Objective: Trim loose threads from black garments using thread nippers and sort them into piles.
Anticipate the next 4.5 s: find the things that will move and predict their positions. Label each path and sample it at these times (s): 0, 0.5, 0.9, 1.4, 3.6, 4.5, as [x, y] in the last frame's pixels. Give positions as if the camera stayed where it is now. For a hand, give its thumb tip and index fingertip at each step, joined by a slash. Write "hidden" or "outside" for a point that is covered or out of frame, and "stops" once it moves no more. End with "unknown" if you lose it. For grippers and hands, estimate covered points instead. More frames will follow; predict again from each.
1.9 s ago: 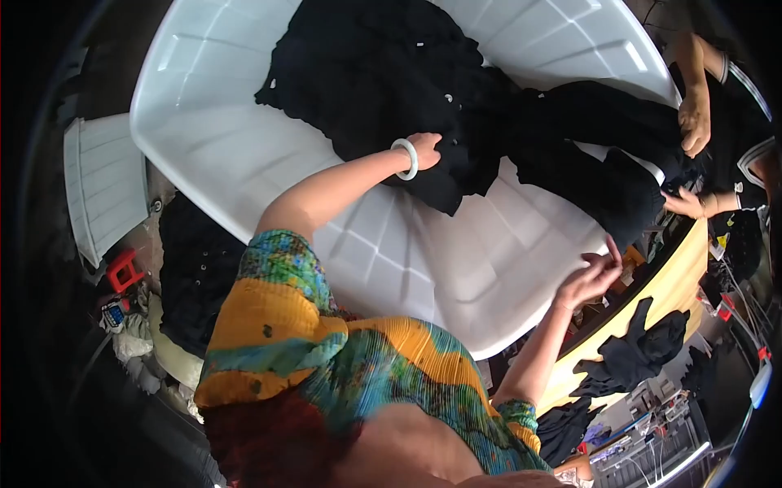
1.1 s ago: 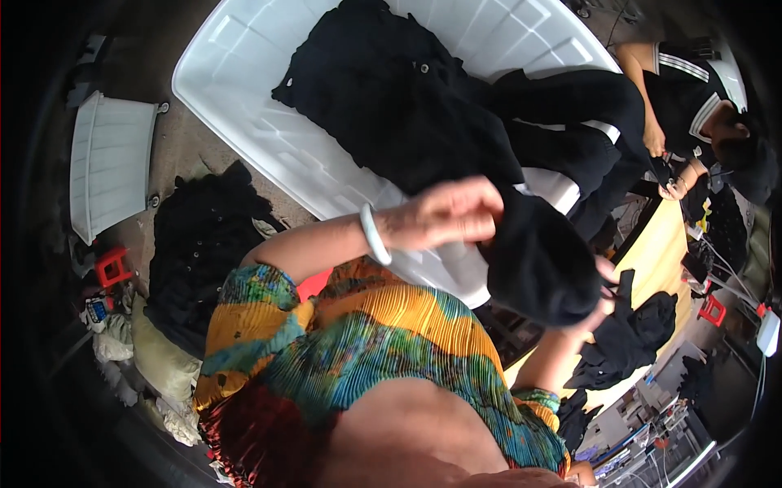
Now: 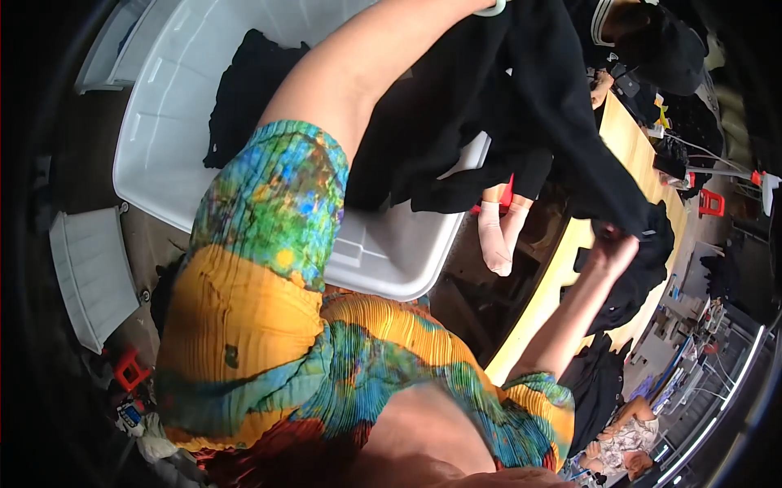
black buttoned cardigan: [513, 79] [482, 87] [482, 87] [482, 87] hidden hidden
black buttoned cardigan: hidden [297, 126] [297, 126] [297, 126] [497, 184] [448, 97]
thread nippers: hidden [544, 205] [443, 136] [366, 191] hidden hidden
left hand: outside [504, 147]/[508, 117] [315, 146]/[310, 143] [321, 159]/[308, 151] [482, 106]/[491, 98] [322, 179]/[307, 160]
right hand: [631, 217]/[629, 211] [523, 196]/[532, 189] [425, 135]/[423, 131] [353, 192]/[354, 190] [624, 212]/[624, 199] [511, 161]/[524, 160]

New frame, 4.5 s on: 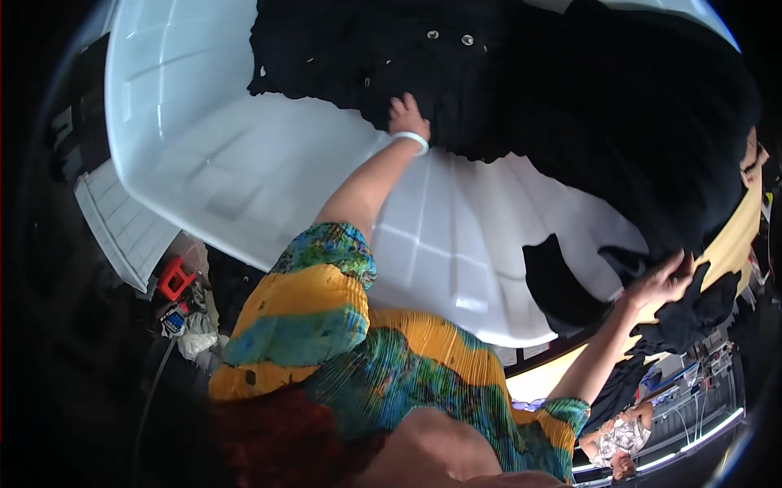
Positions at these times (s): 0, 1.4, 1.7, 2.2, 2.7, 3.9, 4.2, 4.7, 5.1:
black buttoned cardigan: [409, 67] [496, 456] [603, 458] [691, 370] [649, 229] [655, 230] [655, 230] hidden hidden
black buttoned cardigan: hidden hidden [372, 54] [372, 54] [372, 54] [445, 106] [473, 147] [666, 262] [738, 298]
left hand: [426, 122]/[406, 94] [469, 453]/[513, 447] [483, 198]/[525, 147] [695, 215]/[716, 197] [558, 170]/[562, 128] [412, 152]/[410, 150] [430, 214]/[434, 215] [526, 287]/[538, 199] unknown
right hand: [680, 251]/[688, 252] [515, 383]/[554, 364] unknown

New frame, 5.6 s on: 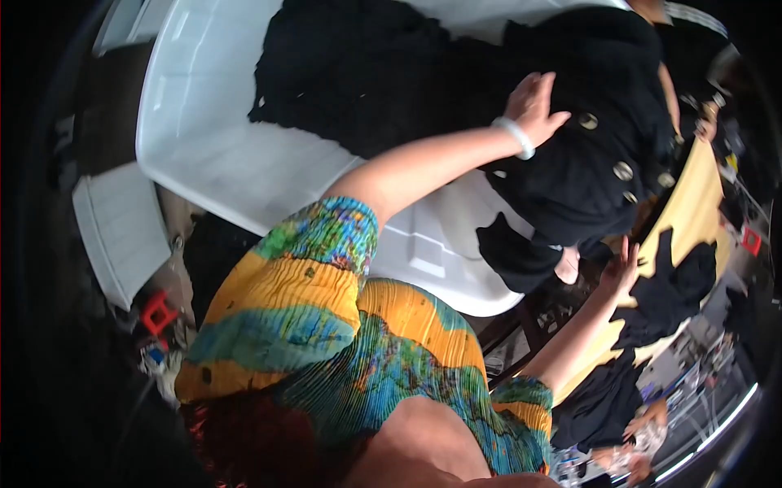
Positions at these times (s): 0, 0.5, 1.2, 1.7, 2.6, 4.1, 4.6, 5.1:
black buttoned cardigan: [354, 73] [354, 73] [354, 105] [448, 214] [564, 294] [564, 129] stops
black buttoned cardigan: hidden hidden hidden hidden [340, 97] [308, 78] [274, 81] [296, 194]
thread nippers: hidden hidden [451, 199] [559, 359] hidden [451, 208] [426, 161] hidden
left hand: [559, 118]/[545, 76] [377, 129]/[360, 112] [397, 196]/[398, 196] [396, 151]/[403, 103] [522, 240]/[524, 229] [285, 96]/[272, 95] [400, 116]/[401, 139] [501, 334]/[488, 320]
right hand: [639, 244]/[633, 237] [600, 231]/[610, 223] [420, 211]/[443, 156] [517, 364]/[525, 321] [649, 379]/[657, 361] [440, 201]/[443, 197] [403, 165]/[413, 153] [414, 180]/[420, 161]

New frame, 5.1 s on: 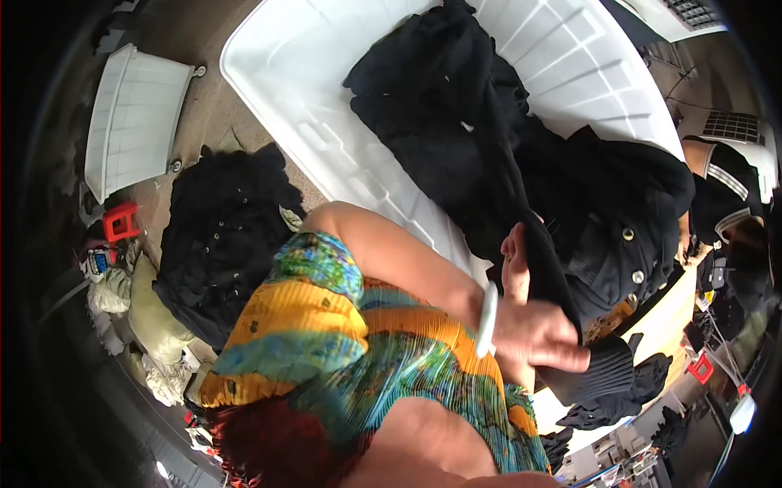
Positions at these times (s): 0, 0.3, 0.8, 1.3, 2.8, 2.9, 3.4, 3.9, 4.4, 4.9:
black buttoned cardigan: [495, 195] [501, 213] [526, 202] [621, 441] outside outside outside outside outside outside
thread nippers: hidden hidden hidden hidden [491, 462] [490, 465] outside outside outside outside
left hand: [576, 351]/[553, 345] [466, 123]/[455, 125] [466, 94]/[494, 111] [558, 85]/[567, 80] [492, 456]/[504, 451] [493, 457]/[501, 451] outside outside outside outside
right hand: [513, 224]/[520, 211] [525, 280]/[526, 273] outside outside/[551, 478] [503, 461]/[498, 459] [498, 461]/[495, 458] outside outside outside outside

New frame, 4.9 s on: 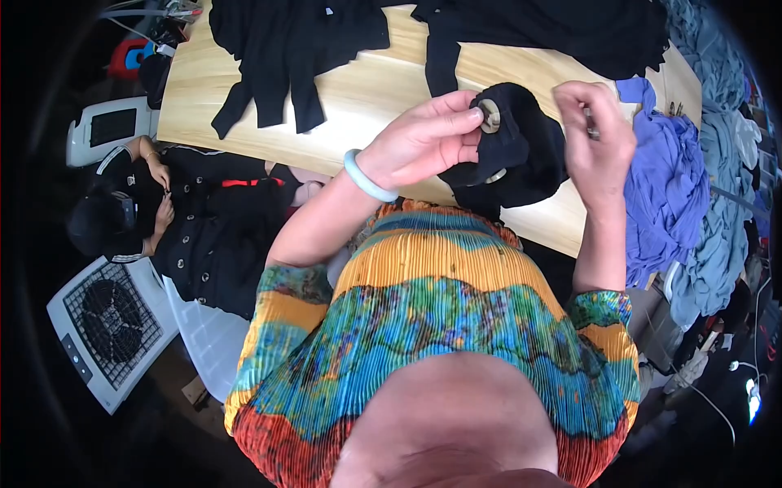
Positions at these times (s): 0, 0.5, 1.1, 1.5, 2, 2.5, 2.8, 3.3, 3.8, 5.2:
black buttoned cardigan: [513, 152] [515, 155] [530, 138] [533, 129] [531, 130] [528, 131] [524, 139] [507, 137] [508, 141] [525, 151]
thread nippers: [590, 123] [555, 166] [584, 141] [548, 155] [547, 155] [543, 156] [577, 109] [559, 93] [560, 111] [584, 148]
left hand: [476, 114]/[499, 104] [487, 121]/[512, 109] [491, 116]/[509, 95] [495, 120]/[509, 94] [494, 128]/[503, 101] [493, 131]/[505, 108] [481, 107]/[495, 91] [474, 74]/[500, 80] [473, 109]/[483, 106] [506, 133]/[516, 128]
right hand: [560, 104]/[563, 95] [531, 145]/[528, 124] [579, 153]/[579, 125] [537, 164]/[548, 148] [535, 159]/[543, 146] [532, 152]/[539, 141] [562, 123]/[576, 96] [530, 97]/[538, 74] [528, 112]/[530, 83] [569, 137]/[569, 120]

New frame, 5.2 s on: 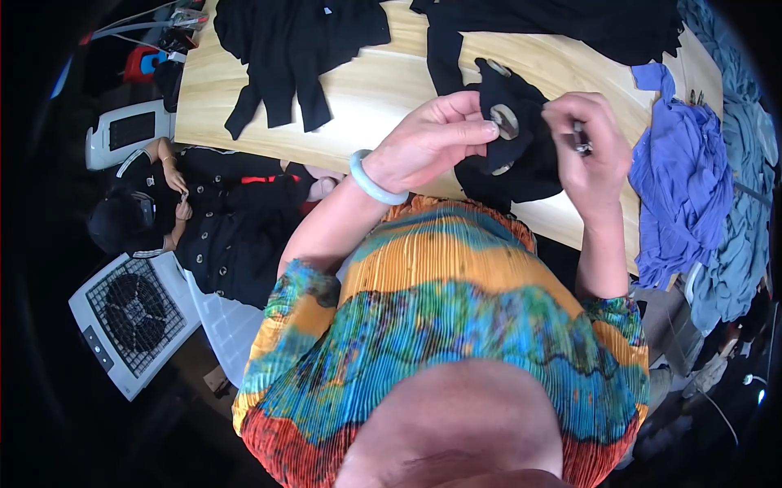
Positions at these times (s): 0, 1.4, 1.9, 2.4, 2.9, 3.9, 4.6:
black buttoned cardigan: [513, 144] [536, 118] [532, 120] [531, 120] [527, 115] [518, 128] [514, 129]
thread nippers: [580, 139] [551, 161] [548, 159] [536, 159] [536, 164] [582, 126] [533, 131]
left hand: [492, 126]/[502, 120] [495, 132]/[511, 89] [497, 139]/[511, 98] [483, 137]/[512, 99] [476, 132]/[512, 100] [474, 103]/[499, 80] [469, 87]/[492, 78]
right hand: [565, 126]/[560, 108] [534, 169]/[552, 147] [531, 165]/[544, 146] [524, 158]/[534, 143] [520, 149]/[525, 116] [549, 111]/[554, 100] [507, 129]/[516, 107]

